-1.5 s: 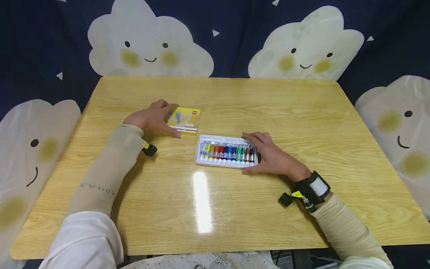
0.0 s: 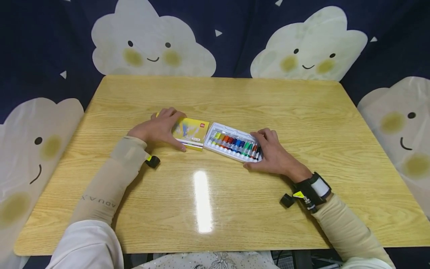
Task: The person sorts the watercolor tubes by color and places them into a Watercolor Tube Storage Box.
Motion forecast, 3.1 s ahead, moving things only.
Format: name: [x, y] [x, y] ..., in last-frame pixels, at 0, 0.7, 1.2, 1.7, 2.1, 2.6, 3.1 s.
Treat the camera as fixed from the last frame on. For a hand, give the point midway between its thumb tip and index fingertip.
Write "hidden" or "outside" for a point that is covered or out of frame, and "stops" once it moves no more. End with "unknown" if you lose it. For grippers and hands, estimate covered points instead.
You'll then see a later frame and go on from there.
yellow cardboard watercolor box: [181, 132] [188, 137] [194, 138] [199, 140] [202, 141] [202, 141] hidden
white tray of watercolor tubes: [234, 143] [233, 147] [226, 146] [215, 143] [207, 142] hidden hidden
left hand: [188, 133] [194, 138] [202, 140] [207, 142] [211, 142] [215, 143] unknown
right hand: [249, 149] [248, 152] [240, 149] [229, 144] [222, 140] [216, 140] unknown

